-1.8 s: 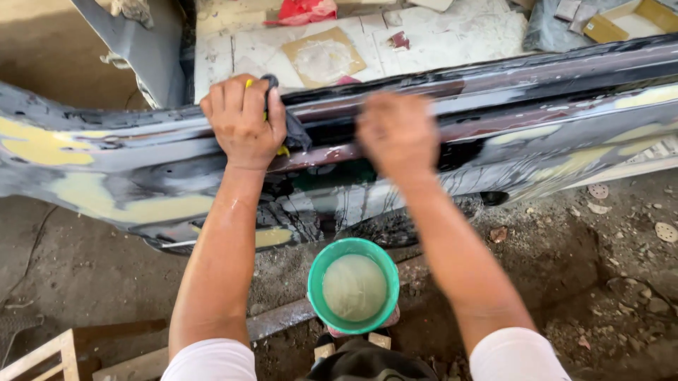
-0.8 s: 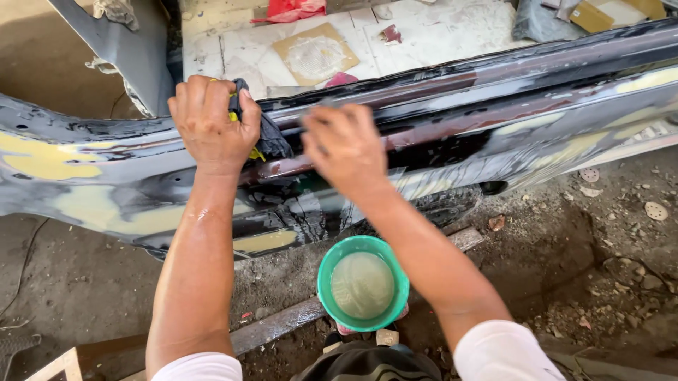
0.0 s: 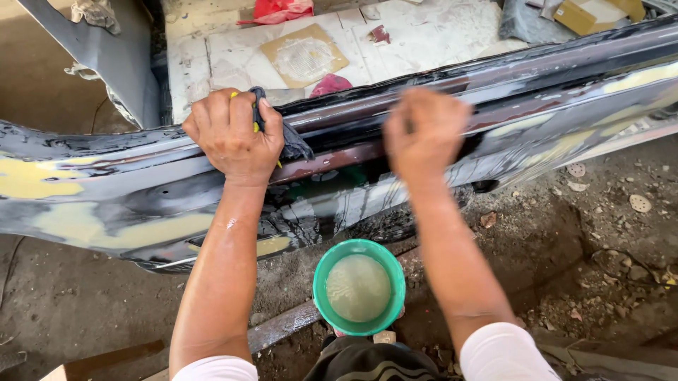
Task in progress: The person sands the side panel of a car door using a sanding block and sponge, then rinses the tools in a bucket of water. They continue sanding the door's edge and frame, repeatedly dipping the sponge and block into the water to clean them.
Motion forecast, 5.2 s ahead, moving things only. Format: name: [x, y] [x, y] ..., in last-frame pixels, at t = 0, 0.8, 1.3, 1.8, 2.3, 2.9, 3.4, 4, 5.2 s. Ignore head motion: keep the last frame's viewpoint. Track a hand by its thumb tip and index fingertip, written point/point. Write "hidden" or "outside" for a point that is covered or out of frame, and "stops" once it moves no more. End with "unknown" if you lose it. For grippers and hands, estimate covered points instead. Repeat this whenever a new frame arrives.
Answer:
dark gray sanding block: [409, 114] [372, 114] [348, 114] [345, 124] [323, 133] [390, 125] [352, 130] [412, 110] [475, 96]
yellow and gray sponge cloth: [266, 120] [271, 121] [271, 119] [270, 119] [266, 118] [266, 118] [266, 119] [262, 122] [312, 112]
left hand: [264, 102]/[251, 98] [270, 107]/[261, 100] [273, 107]/[262, 102] [272, 105]/[259, 101] [268, 107]/[256, 101] [268, 106]/[255, 100] [267, 107]/[254, 102] [266, 109]/[252, 104] [343, 121]/[336, 113]
right hand: [395, 108]/[400, 99] [345, 137]/[345, 124] [339, 133]/[339, 119] [340, 137]/[343, 123] [325, 141]/[326, 127] [375, 121]/[378, 109] [343, 130]/[345, 117] [392, 115]/[396, 102] [465, 95]/[473, 82]

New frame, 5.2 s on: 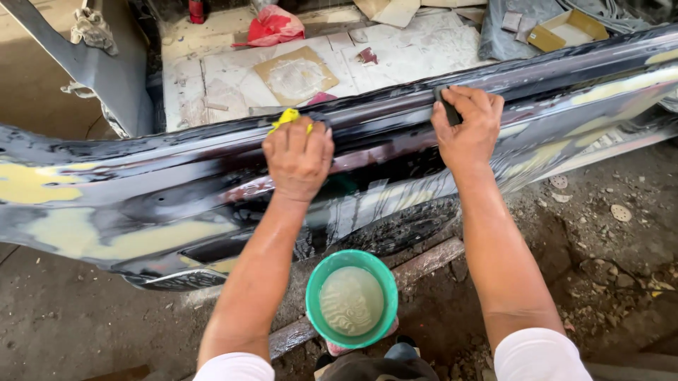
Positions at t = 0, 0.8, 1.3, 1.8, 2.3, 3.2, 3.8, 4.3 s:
dark gray sanding block: [448, 106] [538, 92] [504, 98] [510, 94] [464, 98] [427, 105] [474, 105] [472, 108]
yellow and gray sponge cloth: [297, 123] [463, 81] [391, 104] [377, 106] stops
left hand: [326, 131]/[319, 123] [466, 101]/[469, 93] [397, 109]/[389, 103] [382, 112]/[374, 108] stops
right hand: [440, 105]/[446, 94] [530, 91]/[538, 79] [490, 104]/[495, 91] [504, 96]/[514, 80] [454, 109]/[458, 93] [420, 120]/[422, 103] [460, 110]/[467, 93] [453, 114]/[458, 96]

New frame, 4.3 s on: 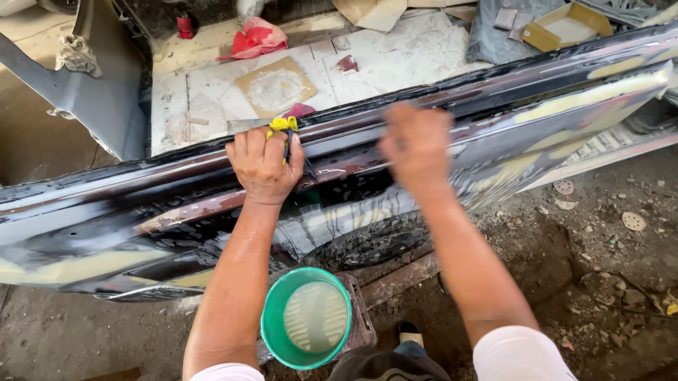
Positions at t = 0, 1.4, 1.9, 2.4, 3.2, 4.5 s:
dark gray sanding block: [396, 129] [347, 129] [326, 138] [326, 131] [492, 102] [324, 133]
yellow and gray sponge cloth: [285, 132] [284, 132] [287, 133] [281, 129] [428, 88] [270, 138]
left hand: [296, 136]/[284, 137] [296, 136]/[285, 138] [298, 136]/[285, 136] [292, 133]/[280, 135] [454, 107]/[455, 99] [284, 139]/[270, 138]
right hand: [378, 136]/[379, 118] [345, 139]/[346, 122] [320, 157]/[318, 140] [328, 147]/[327, 128] [481, 107]/[490, 90] [322, 151]/[321, 134]

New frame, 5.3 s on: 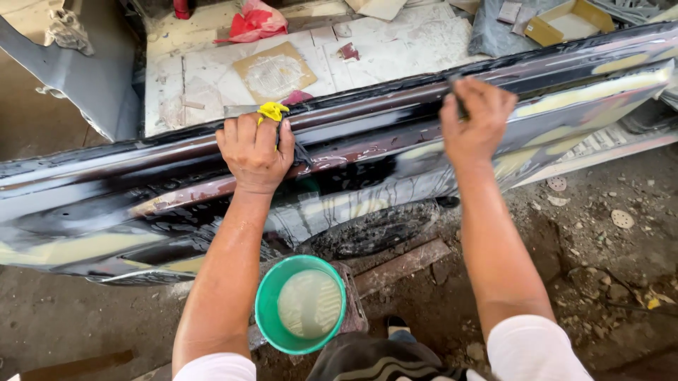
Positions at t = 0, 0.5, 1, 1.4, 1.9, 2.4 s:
dark gray sanding block: [458, 98] [435, 101] [412, 108] [317, 119] [353, 115] [370, 109]
yellow and gray sponge cloth: [275, 120] [273, 117] [277, 117] [277, 116] [276, 115] [315, 101]
left hand: [285, 118]/[272, 117] [286, 118]/[273, 116] [289, 118]/[275, 117] [288, 118]/[275, 116] [288, 116]/[273, 115] [337, 112]/[325, 113]
right hand: [436, 100]/[440, 86] [420, 106]/[422, 92] [397, 111]/[400, 94] [312, 137]/[312, 119] [343, 132]/[344, 115] [369, 124]/[369, 109]

